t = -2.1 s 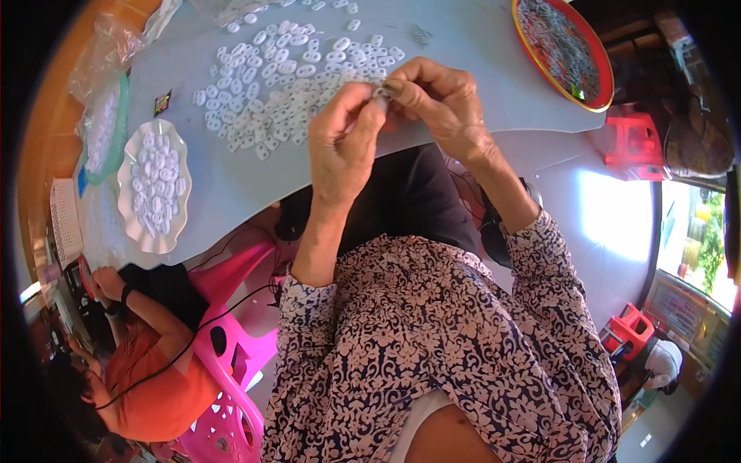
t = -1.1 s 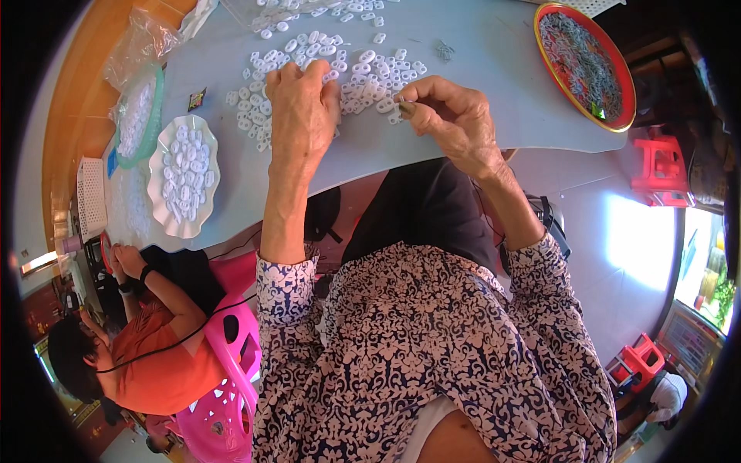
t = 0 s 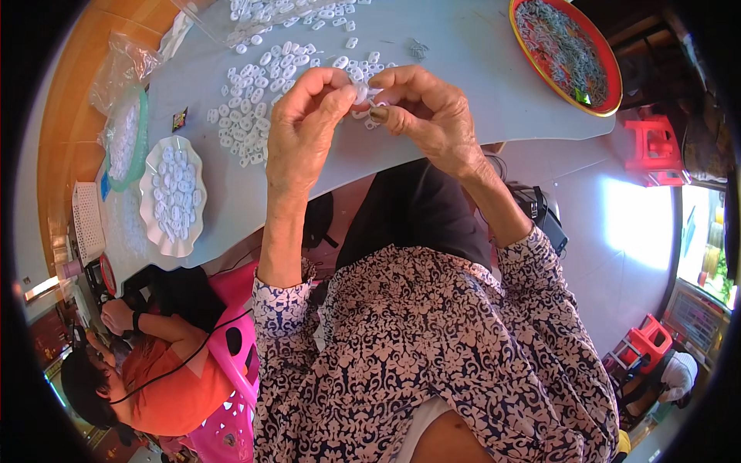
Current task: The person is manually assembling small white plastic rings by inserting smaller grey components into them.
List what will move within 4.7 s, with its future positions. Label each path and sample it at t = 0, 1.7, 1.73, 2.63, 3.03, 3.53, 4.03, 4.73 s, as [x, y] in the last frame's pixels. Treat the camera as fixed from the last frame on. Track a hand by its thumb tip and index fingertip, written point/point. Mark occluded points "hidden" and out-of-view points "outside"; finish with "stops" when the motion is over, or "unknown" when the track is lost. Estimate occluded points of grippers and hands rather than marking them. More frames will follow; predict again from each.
small grey-white insert with holes: hidden [375, 99] [375, 99] [379, 118] [384, 123] hidden hidden hidden
white oval plastic ring: [360, 93] [365, 96] [365, 96] [371, 117] [377, 122] [374, 113] [373, 110] hidden
left hand: [349, 87]/[355, 88] [358, 92]/[362, 108] [358, 91]/[362, 108] [363, 110]/[360, 123] [368, 113]/[364, 130] [357, 106]/[361, 126] [365, 120]/[367, 124] [366, 117]/[375, 121]
right hand: [379, 113]/[374, 88] [382, 112]/[374, 84] [383, 112]/[375, 83] [369, 136]/[373, 110] [374, 140]/[382, 115] [376, 123]/[367, 108] [382, 113]/[376, 109] [385, 13]/[383, 8]

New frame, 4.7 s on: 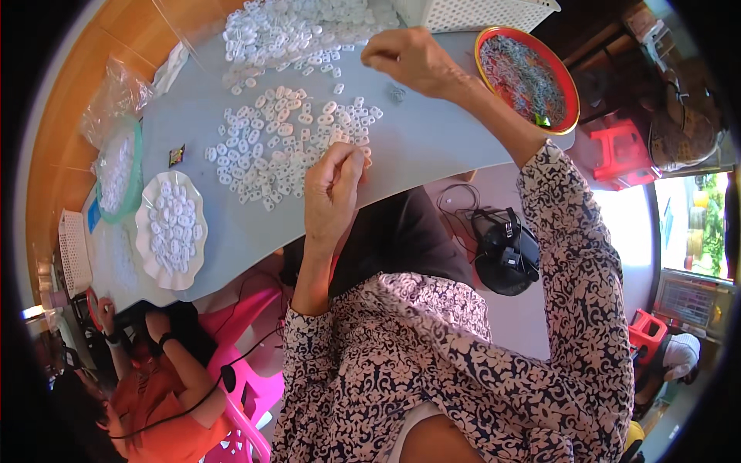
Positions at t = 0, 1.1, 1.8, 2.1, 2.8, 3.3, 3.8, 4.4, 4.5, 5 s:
small grey-white insert with holes: hidden hidden hidden hidden [366, 123] [374, 131] [378, 133] stops
left hand: [359, 154]/[366, 158] [359, 154]/[363, 161] [305, 100]/[294, 108] [308, 102]/[300, 103] [358, 124]/[363, 125] [374, 132]/[379, 139] [378, 132]/[380, 142] [379, 135]/[379, 143] stops
right hand: [372, 59]/[370, 54] [377, 122]/[371, 111] [388, 119]/[380, 104] [385, 123]/[379, 111] [381, 125]/[374, 112] [387, 117]/[378, 103] [390, 115]/[381, 100] [386, 124]/[382, 112] [387, 121]/[382, 112] [381, 123]/[385, 125]

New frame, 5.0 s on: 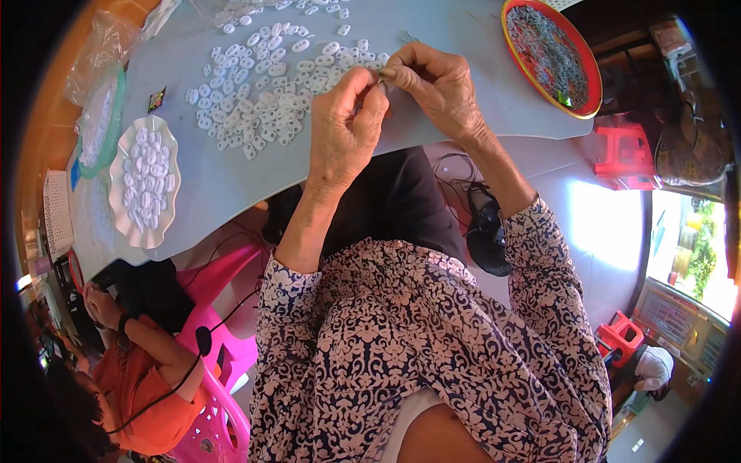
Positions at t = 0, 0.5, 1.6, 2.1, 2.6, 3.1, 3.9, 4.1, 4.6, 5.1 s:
white oval plastic ring: hidden hidden hidden hidden hidden hidden [370, 83] [373, 86] [389, 81] [375, 80]
left hand: [383, 86]/[379, 96] [387, 94]/[386, 99] [380, 93]/[383, 97] [379, 94]/[378, 98] [304, 58]/[307, 48] [316, 62]/[309, 60] [361, 73]/[359, 90] [369, 80]/[350, 97] [388, 84]/[365, 97] [370, 72]/[368, 92]
right hand: [384, 70]/[388, 74] [388, 71]/[389, 78] [384, 82]/[390, 84] [383, 82]/[387, 81] [393, 77]/[392, 80] [383, 88]/[378, 80] [386, 99]/[377, 75] [383, 101]/[372, 76] [391, 95]/[383, 74] [392, 91]/[384, 69]

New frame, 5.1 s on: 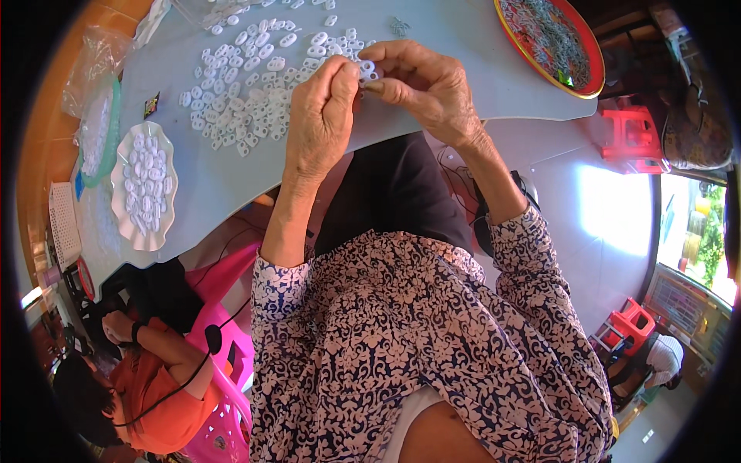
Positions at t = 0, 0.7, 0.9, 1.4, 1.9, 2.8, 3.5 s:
small grey-white insert with holes: [369, 71] [374, 79] [375, 85] [377, 89] hidden hidden hidden
white oval plastic ring: [360, 71] [365, 78] [367, 84] [371, 89] [366, 72] hidden hidden
left hand: [353, 63]/[354, 83] [359, 67]/[354, 88] [360, 71]/[354, 91] [360, 78]/[355, 99] [363, 79]/[357, 92] [322, 88]/[341, 93] [312, 81]/[329, 81]
right hand: [377, 81]/[369, 59] [369, 97]/[367, 67] [368, 100]/[371, 77] [368, 103]/[372, 87] [375, 75]/[364, 70] [338, 8]/[333, 2] [335, 38]/[334, 36]

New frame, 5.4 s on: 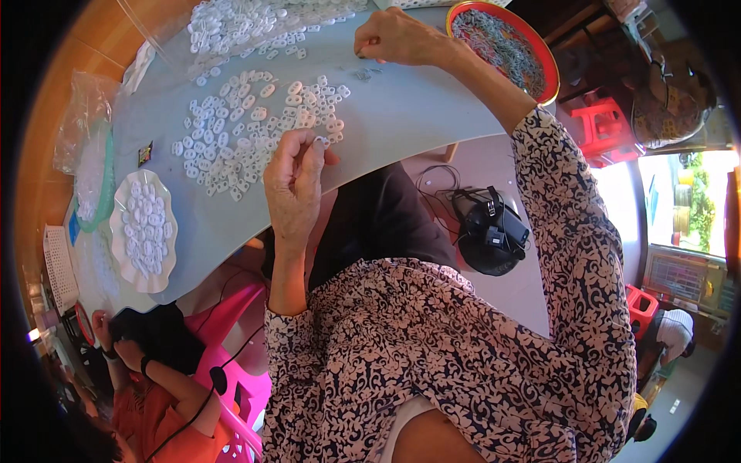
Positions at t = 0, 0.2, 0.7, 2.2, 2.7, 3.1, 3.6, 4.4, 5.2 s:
right hand: [367, 53]/[364, 55] [345, 66]/[343, 68] [344, 72]/[346, 74] [343, 102]/[338, 94] [331, 119]/[326, 117] [332, 116]/[327, 107] [333, 120]/[328, 107] [332, 124]/[334, 127] [330, 121]/[336, 125]

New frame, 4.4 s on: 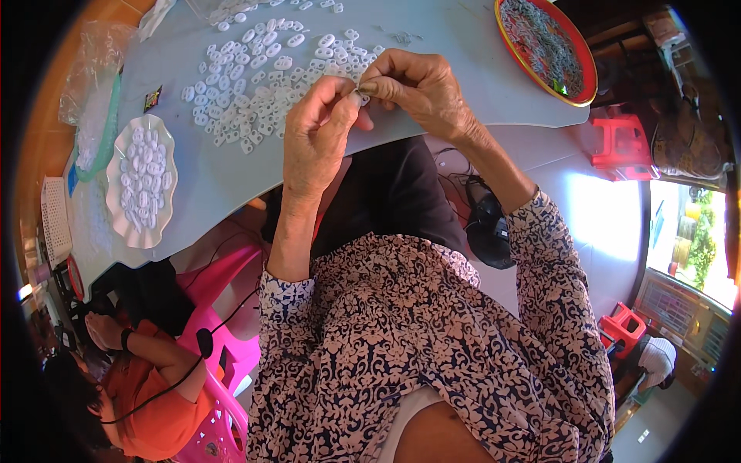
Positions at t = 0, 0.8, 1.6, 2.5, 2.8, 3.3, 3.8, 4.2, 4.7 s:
white oval plastic ring: [296, 41] [296, 41] [296, 41] [296, 41] [310, 38] [333, 34] [363, 81] [362, 77] [351, 72]
left hand: [357, 95]/[360, 100] [359, 98]/[361, 96] [281, 68]/[276, 57] [286, 57]/[288, 53] [316, 37]/[313, 35] [328, 47]/[320, 45] [351, 90]/[348, 92] [351, 70]/[351, 66] [338, 54]/[346, 52]
right hand: [365, 84]/[366, 87] [363, 80]/[367, 86] [365, 85]/[365, 87] [367, 87]/[370, 88] [365, 86]/[367, 85] [367, 88]/[367, 87] [381, 69]/[375, 73] [374, 69]/[366, 67] [372, 79]/[364, 69]

